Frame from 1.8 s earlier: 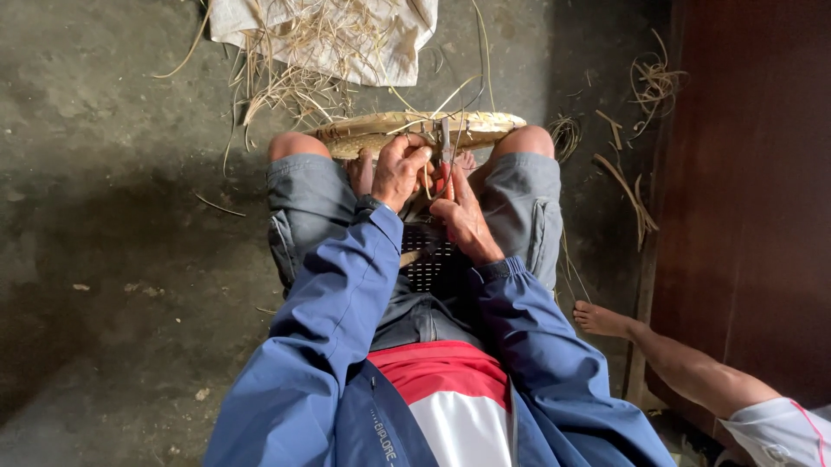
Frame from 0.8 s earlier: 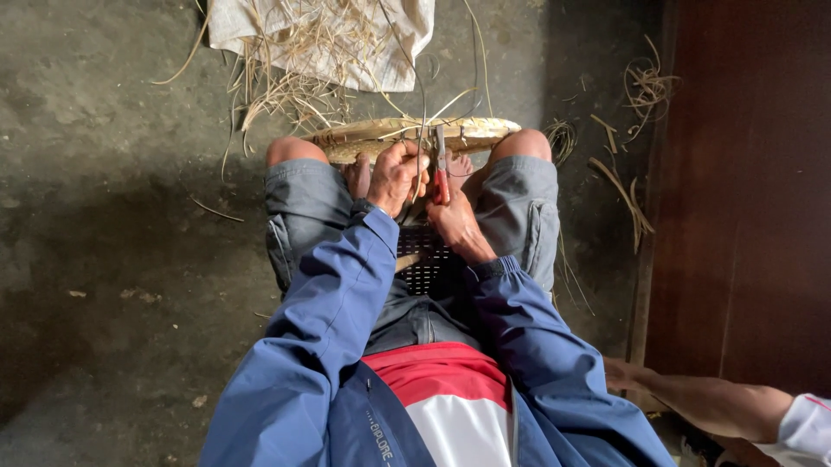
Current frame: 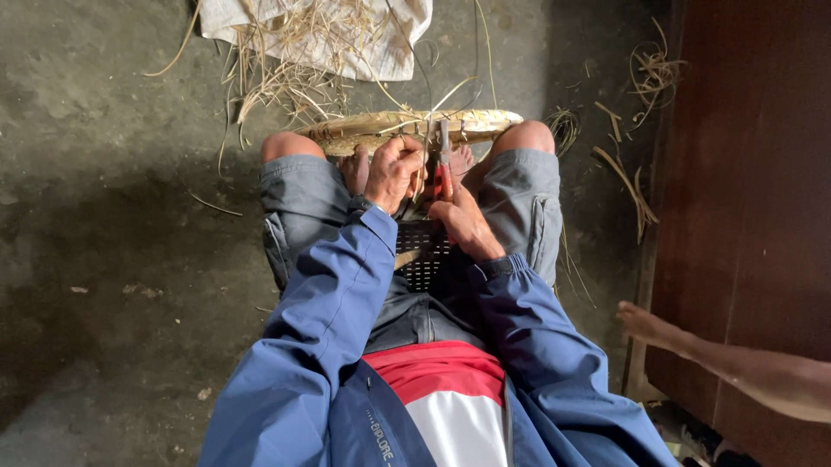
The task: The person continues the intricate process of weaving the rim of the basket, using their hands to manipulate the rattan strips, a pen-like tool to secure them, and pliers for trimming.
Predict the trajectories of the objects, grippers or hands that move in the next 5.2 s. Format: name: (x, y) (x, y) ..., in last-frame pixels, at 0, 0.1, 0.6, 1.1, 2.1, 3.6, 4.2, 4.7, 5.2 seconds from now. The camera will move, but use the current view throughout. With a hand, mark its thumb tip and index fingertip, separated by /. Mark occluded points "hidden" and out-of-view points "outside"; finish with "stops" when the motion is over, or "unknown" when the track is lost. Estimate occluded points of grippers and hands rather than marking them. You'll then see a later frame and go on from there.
red-handled pliers: (444, 165) (442, 167) (440, 166) (440, 167) (441, 165) (455, 299) stops
long thin rattan strip: (427, 145) (429, 149) (428, 150) (427, 142) (424, 147) (429, 159) (428, 169) (427, 166) (431, 108)
left hand: (423, 153)/(424, 152) (426, 154)/(427, 154) (424, 155)/(425, 154) (426, 154)/(426, 154) (426, 155)/(425, 156) (426, 157)/(427, 156) (413, 149)/(413, 145) (423, 135)/(423, 124) (419, 125)/(418, 120)
right hand: (426, 214)/(423, 198) (429, 216)/(424, 204) (428, 218)/(428, 196) (425, 214)/(423, 194) (430, 211)/(426, 194) (420, 196)/(412, 192) (426, 201)/(427, 207) (423, 199)/(424, 206) (440, 116)/(437, 128)

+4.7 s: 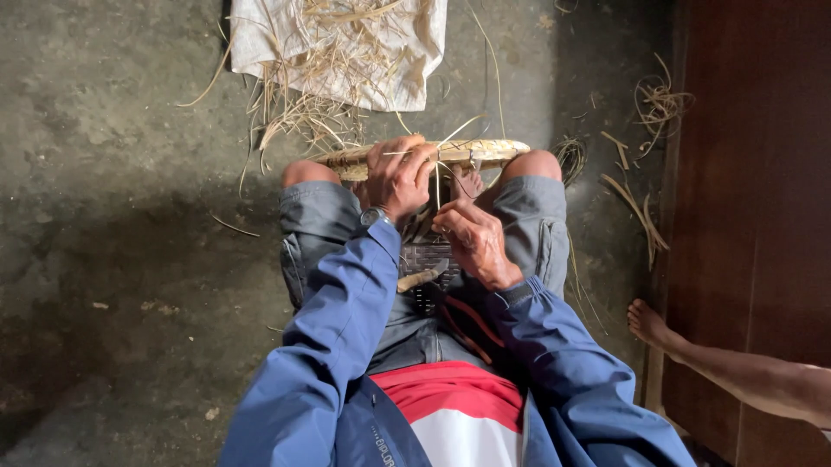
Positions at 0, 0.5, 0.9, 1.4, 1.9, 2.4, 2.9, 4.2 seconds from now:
long thin rattan strip: (439, 189) (443, 136) (438, 101) (441, 92) (441, 92) (499, 123) (450, 138) (446, 133)
right hand: (435, 221)/(436, 227) (451, 144)/(449, 154) (437, 84)/(446, 97) (464, 97)/(463, 77) (464, 141)/(466, 129) (514, 106)/(508, 108) (448, 144)/(451, 144) (441, 143)/(443, 135)

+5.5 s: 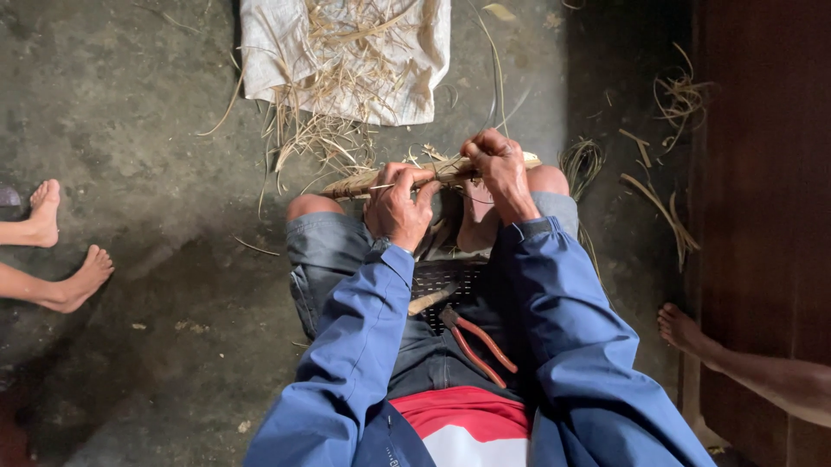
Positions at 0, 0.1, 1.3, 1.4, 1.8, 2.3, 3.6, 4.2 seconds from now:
long thin rattan strip: (487, 136) (491, 132) (445, 160) (454, 156) (445, 158) (451, 151) (465, 128) (453, 148)
right hand: (459, 154)/(460, 161) (459, 153)/(460, 162) (446, 168)/(439, 171) (457, 164)/(442, 160) (447, 165)/(440, 163) (446, 148)/(438, 158) (447, 152)/(443, 158) (459, 155)/(443, 146)

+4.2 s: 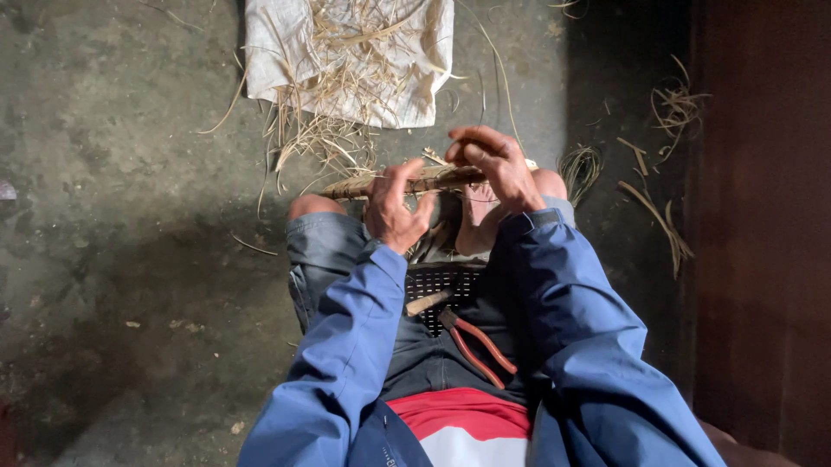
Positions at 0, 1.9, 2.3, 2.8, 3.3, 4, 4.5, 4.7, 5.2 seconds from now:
long thin rattan strip: (457, 143) (579, 91) (458, 155) (470, 124) (453, 133) (440, 144) (480, 123) (467, 128) (444, 145)
left hand: (431, 190)/(424, 167) (415, 180)/(415, 176) (428, 173)/(424, 174) stops
right hand: (462, 150)/(447, 140) outside (463, 154)/(459, 139) (463, 109)/(476, 119) (556, 62)/(546, 67) (439, 159)/(428, 151) (487, 107)/(493, 118) (470, 109)/(471, 117) (434, 139)/(441, 121)

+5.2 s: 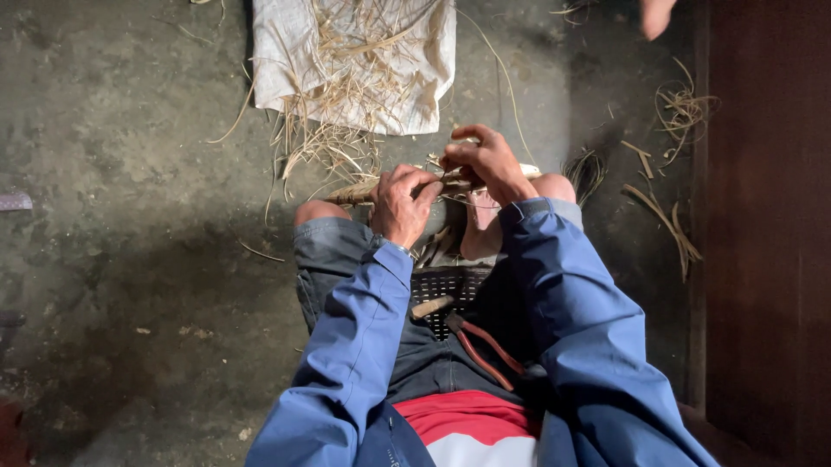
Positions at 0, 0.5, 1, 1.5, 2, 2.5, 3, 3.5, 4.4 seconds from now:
long thin rattan strip: (451, 158) (465, 152) (469, 156) (459, 162) (457, 164) (457, 164) (456, 163) (456, 162) (465, 171)
left hand: (439, 183)/(436, 183) (444, 185)/(441, 182) (439, 190)/(436, 189) (438, 207)/(433, 189) (433, 193)/(428, 188) (436, 190)/(431, 189) (446, 204)/(442, 182) stops
right hand: (440, 153)/(448, 135) (463, 142)/(460, 151) (470, 144)/(479, 147) (448, 174)/(457, 175) (448, 176)/(458, 177) (446, 179)/(456, 178) (446, 177)/(454, 176) (449, 174)/(458, 175) (453, 169)/(459, 170)

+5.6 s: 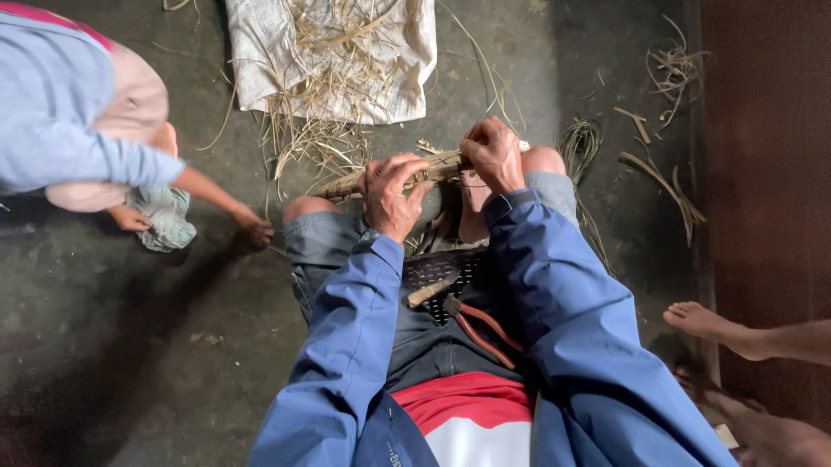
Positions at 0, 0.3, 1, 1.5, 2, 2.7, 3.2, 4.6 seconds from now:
long thin rattan strip: (486, 117) (493, 107) (503, 121) stops
pen-like metal awl: hidden hidden hidden hidden hidden hidden (465, 301) (463, 220)
left hand: (431, 182)/(428, 166) (432, 181)/(427, 168) (413, 186)/(417, 169) (412, 188)/(417, 170) (411, 189)/(416, 173) (409, 193)/(415, 176) (403, 193)/(409, 175) (404, 186)/(409, 210)
right hand: (463, 144)/(470, 144) (466, 141)/(473, 141) (460, 252)/(456, 246) (449, 270)/(448, 267) (466, 311)/(474, 302) (471, 297)/(473, 291) (470, 300)/(476, 292) (467, 227)/(462, 217)

